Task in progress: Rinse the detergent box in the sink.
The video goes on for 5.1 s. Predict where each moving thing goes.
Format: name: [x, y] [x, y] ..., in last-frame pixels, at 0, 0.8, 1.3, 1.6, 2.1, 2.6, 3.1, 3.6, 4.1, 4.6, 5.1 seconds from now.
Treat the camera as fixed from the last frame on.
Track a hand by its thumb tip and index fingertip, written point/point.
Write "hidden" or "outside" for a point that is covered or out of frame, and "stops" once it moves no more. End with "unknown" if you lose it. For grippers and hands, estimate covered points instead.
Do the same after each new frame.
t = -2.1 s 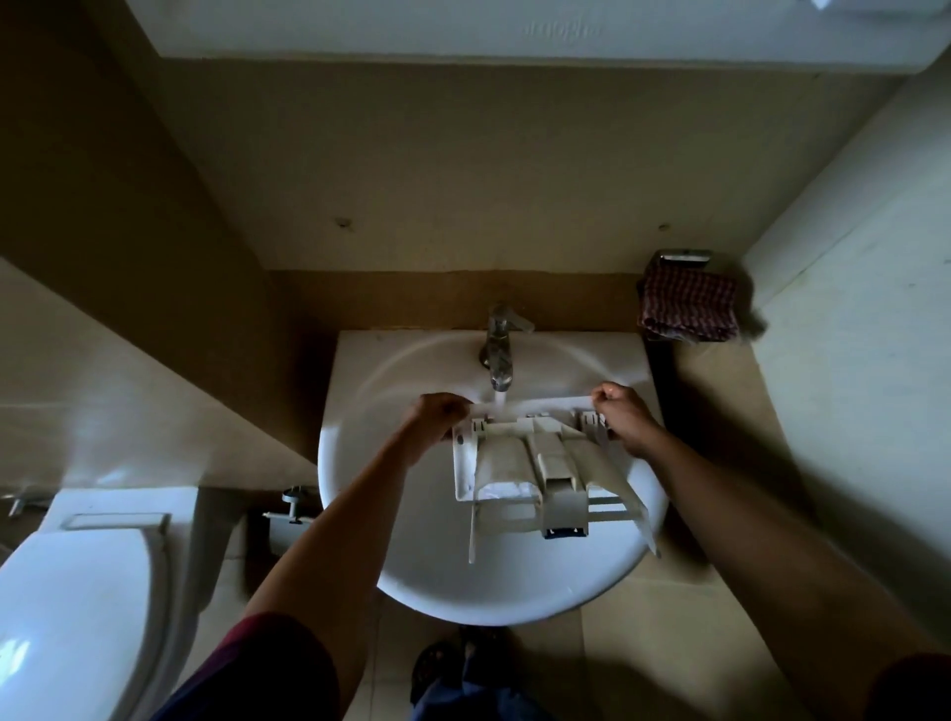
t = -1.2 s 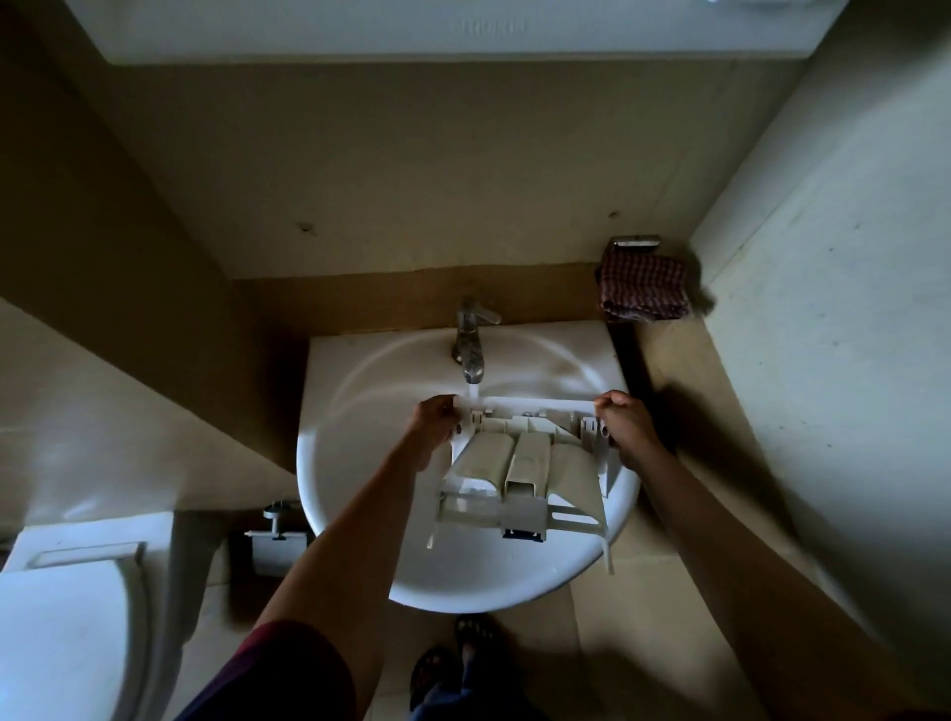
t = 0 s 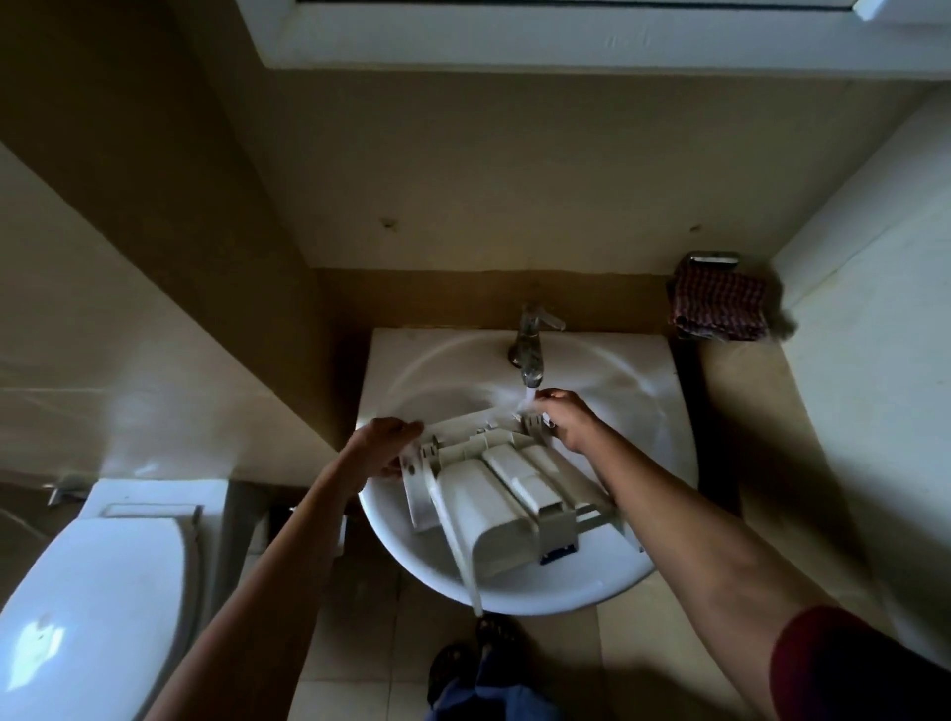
white plastic detergent drawer: [502, 491] [539, 492] [547, 479] [554, 476] [561, 469] [522, 447] [524, 460] [533, 457] [527, 458] stops
left hand: [422, 423]/[420, 435] [473, 446]/[447, 481] [469, 468]/[470, 474] [478, 479]/[487, 473] [481, 401]/[490, 419] [452, 378]/[476, 447] [479, 413]/[494, 464] [491, 458]/[487, 476] [484, 453]/[477, 462] stops
right hand: [521, 411]/[520, 406] [525, 417]/[537, 422] [532, 425]/[550, 423] [523, 431]/[559, 416] [525, 444]/[552, 416] [518, 459]/[515, 418] [541, 481]/[512, 469] [562, 520]/[545, 505] [561, 398]/[550, 399] [534, 396]/[520, 391] [495, 435]/[508, 436]

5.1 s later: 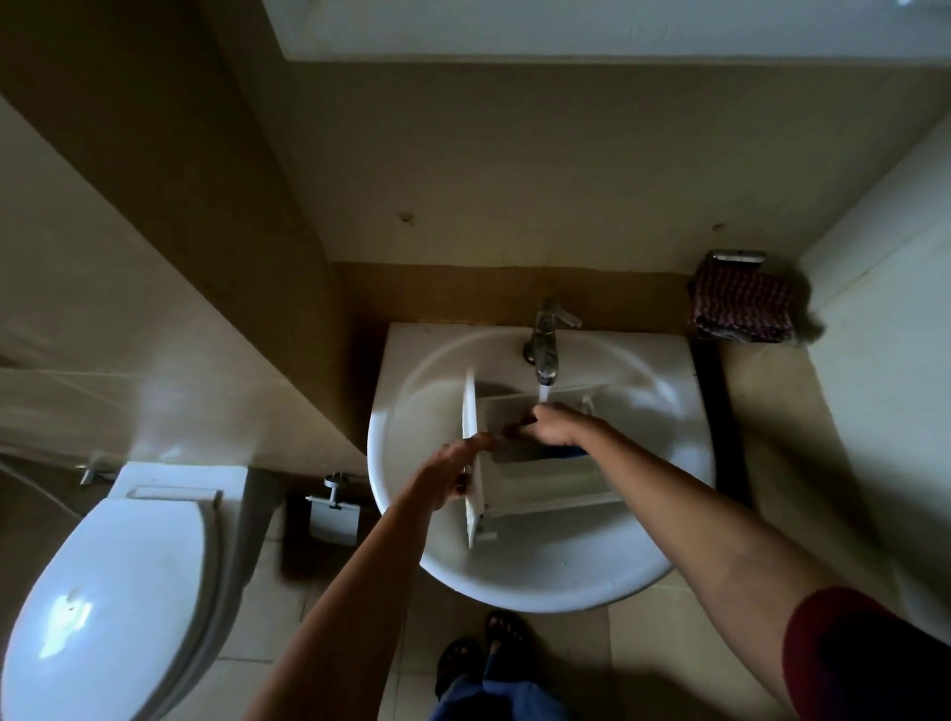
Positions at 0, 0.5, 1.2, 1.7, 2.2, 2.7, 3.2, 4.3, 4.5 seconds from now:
white plastic detergent drawer: [532, 455] [531, 456] [553, 481] [552, 481] [545, 469] [532, 452] [519, 455] [535, 437] [539, 430]
left hand: [496, 442]/[489, 452] [492, 445]/[488, 454] [521, 455]/[519, 459] [516, 450]/[514, 457] [507, 447]/[506, 454] [487, 444]/[480, 455] [491, 442]/[469, 441] [468, 369]/[483, 407] [462, 361]/[482, 406]
right hand: [507, 431]/[520, 433] [524, 422]/[524, 422] [542, 429]/[533, 420] [546, 431]/[535, 425] [543, 427]/[525, 409] [586, 405]/[597, 381] [587, 403]/[599, 400] [615, 412]/[617, 403] [620, 421]/[622, 407]

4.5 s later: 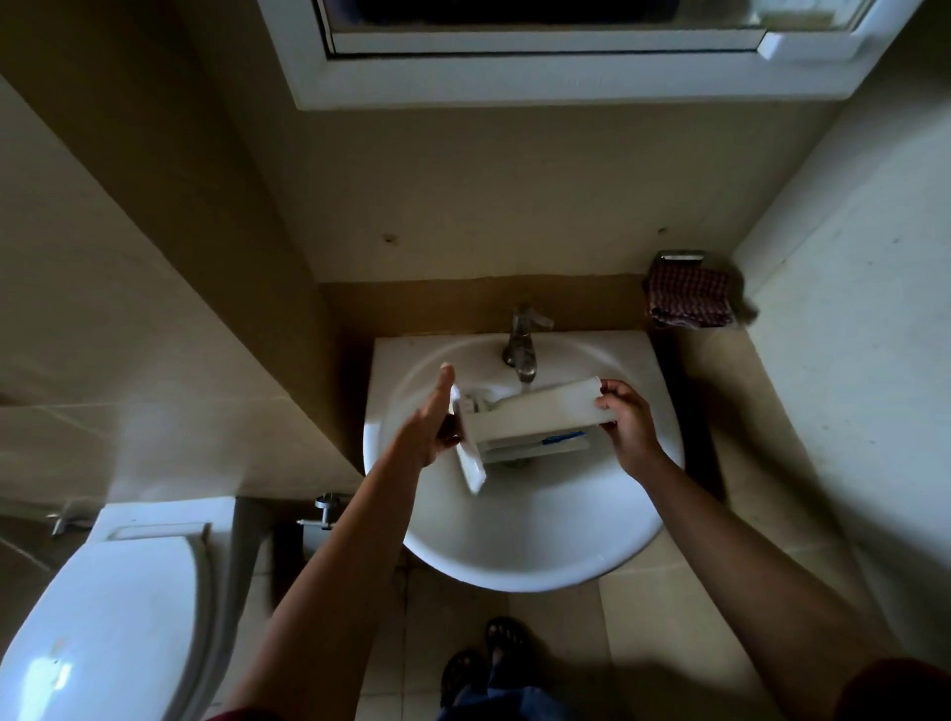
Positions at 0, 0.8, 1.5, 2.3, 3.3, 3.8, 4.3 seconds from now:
white plastic detergent drawer: [525, 422] [530, 452] [533, 463] stops
left hand: [450, 364]/[470, 406] [502, 451]/[492, 459] [495, 451]/[466, 468] [457, 427]/[463, 461] [462, 433]/[456, 422] [472, 433]/[461, 438] [475, 434]/[462, 443]
right hand: [596, 407]/[596, 395] [599, 418]/[603, 433] [595, 435]/[604, 442] [575, 396]/[573, 396] [516, 430]/[511, 405] [524, 441]/[535, 411] [557, 448]/[549, 441]

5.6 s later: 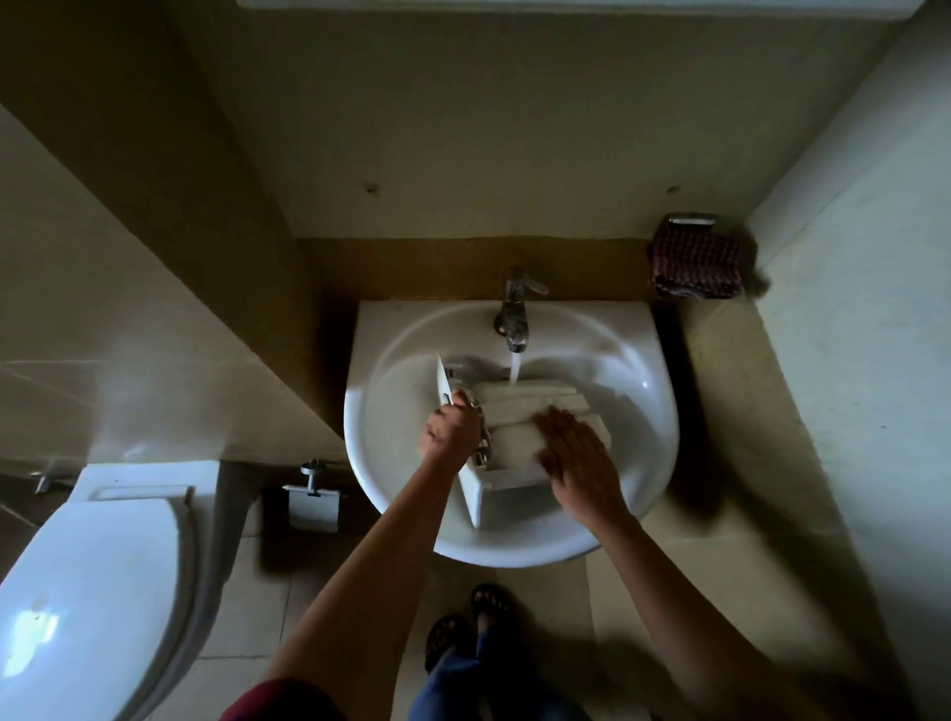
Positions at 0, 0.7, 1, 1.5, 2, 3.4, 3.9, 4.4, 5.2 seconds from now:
white plastic detergent drawer: [520, 433] [520, 432] [519, 434] [518, 436] [519, 435] [519, 448] [510, 437] [509, 432] [485, 444]
right hand: [542, 449]/[542, 419] [575, 420]/[588, 393] [519, 369]/[510, 366] [505, 370]/[496, 361] [540, 408]/[532, 382] [606, 400]/[586, 377] [612, 414]/[583, 382] [588, 448]/[578, 410] [572, 418]/[566, 414]

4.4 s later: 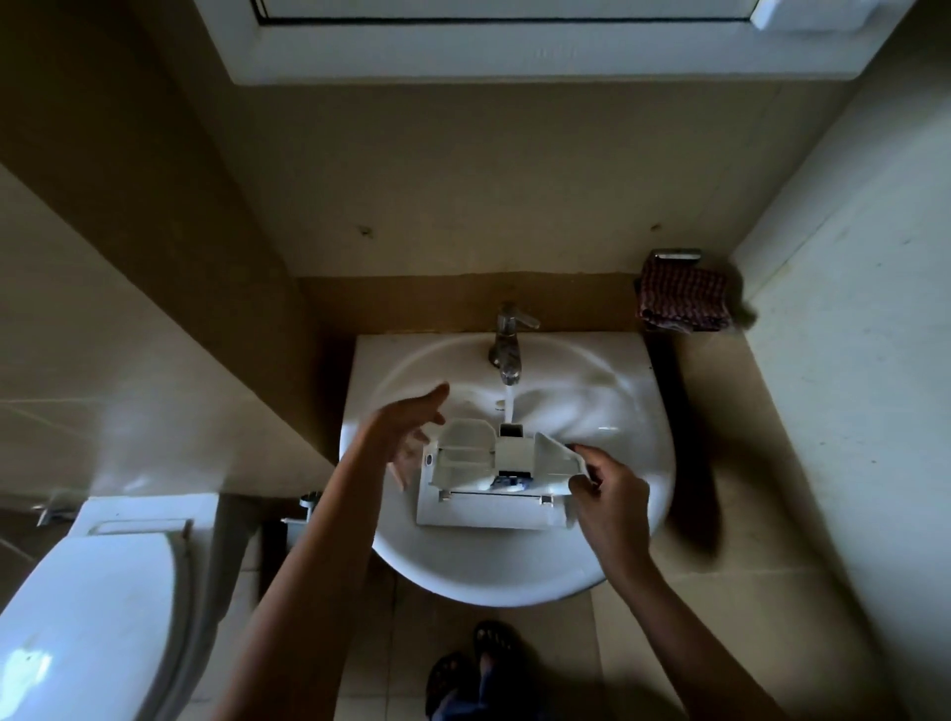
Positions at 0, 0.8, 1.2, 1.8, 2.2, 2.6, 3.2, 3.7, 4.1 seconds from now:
white plastic detergent drawer: [501, 467] [477, 478] [483, 475] [494, 466] [489, 468] [483, 477] stops
left hand: [450, 393]/[443, 428] [447, 442]/[428, 469] [446, 439]/[442, 452] [470, 439]/[463, 419] [463, 450]/[456, 429] [451, 459]/[441, 442] [448, 473]/[430, 456] [453, 480]/[431, 466] [454, 481]/[426, 468]
right hand: [580, 483]/[569, 444] [565, 452]/[559, 447] [523, 432]/[521, 436] [519, 402]/[552, 428] [506, 395]/[521, 404] [511, 419]/[520, 422] [532, 439]/[523, 437] [529, 429]/[523, 424] [538, 416]/[534, 426]

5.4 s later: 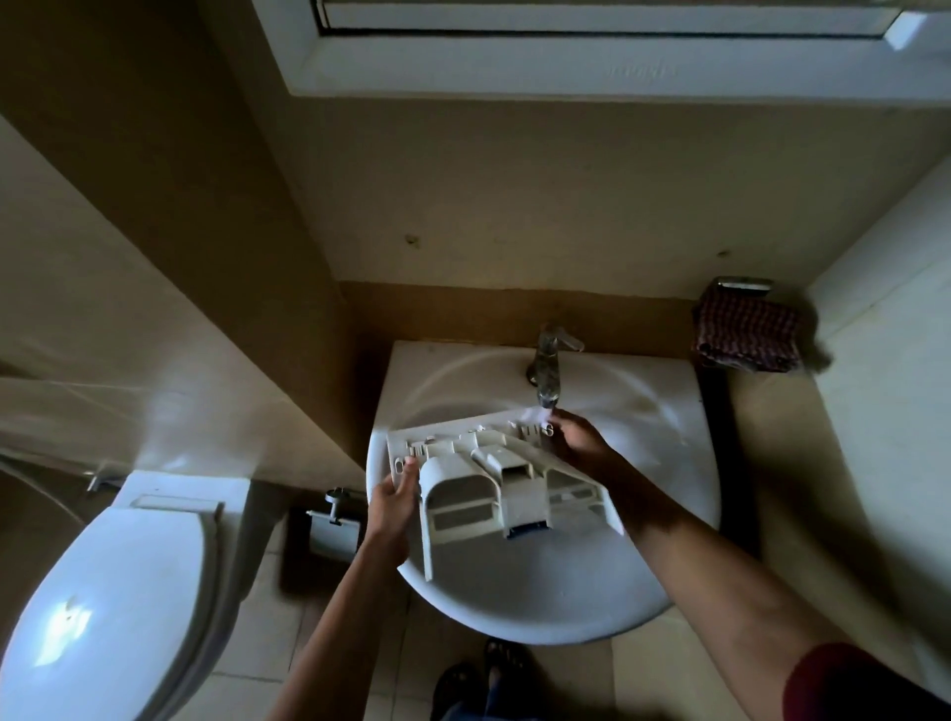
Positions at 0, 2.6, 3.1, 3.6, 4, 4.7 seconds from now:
white plastic detergent drawer: [493, 482] [506, 467] [494, 463] [472, 453] [485, 438] [485, 459]
left hand: [413, 460]/[434, 479] [497, 499]/[519, 516] [486, 476]/[511, 485] [487, 498]/[490, 492] [460, 450]/[492, 451] [511, 471]/[507, 474]
right hand: [538, 411]/[526, 418] [532, 449]/[536, 449] [514, 453]/[529, 433] [521, 448]/[524, 433] [555, 427]/[552, 430] [544, 420]/[547, 421]

